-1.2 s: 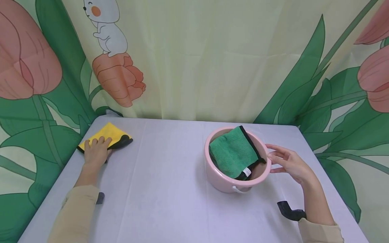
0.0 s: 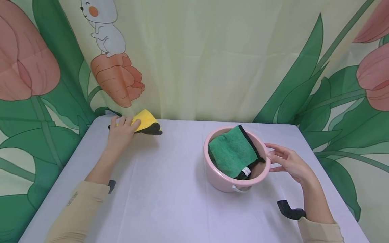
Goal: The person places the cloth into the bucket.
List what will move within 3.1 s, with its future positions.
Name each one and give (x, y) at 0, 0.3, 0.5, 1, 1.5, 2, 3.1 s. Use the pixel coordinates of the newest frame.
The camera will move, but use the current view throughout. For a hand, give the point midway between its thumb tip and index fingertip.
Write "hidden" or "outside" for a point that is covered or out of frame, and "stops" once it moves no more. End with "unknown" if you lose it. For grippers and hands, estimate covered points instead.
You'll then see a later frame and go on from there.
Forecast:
yellow cloth with black trim: (140, 123) (161, 119) (176, 117) (213, 120) (235, 140) (238, 147) (237, 152)
left hand: (137, 126) (156, 121) (172, 119) (208, 121) (230, 139) (239, 156) (242, 170)

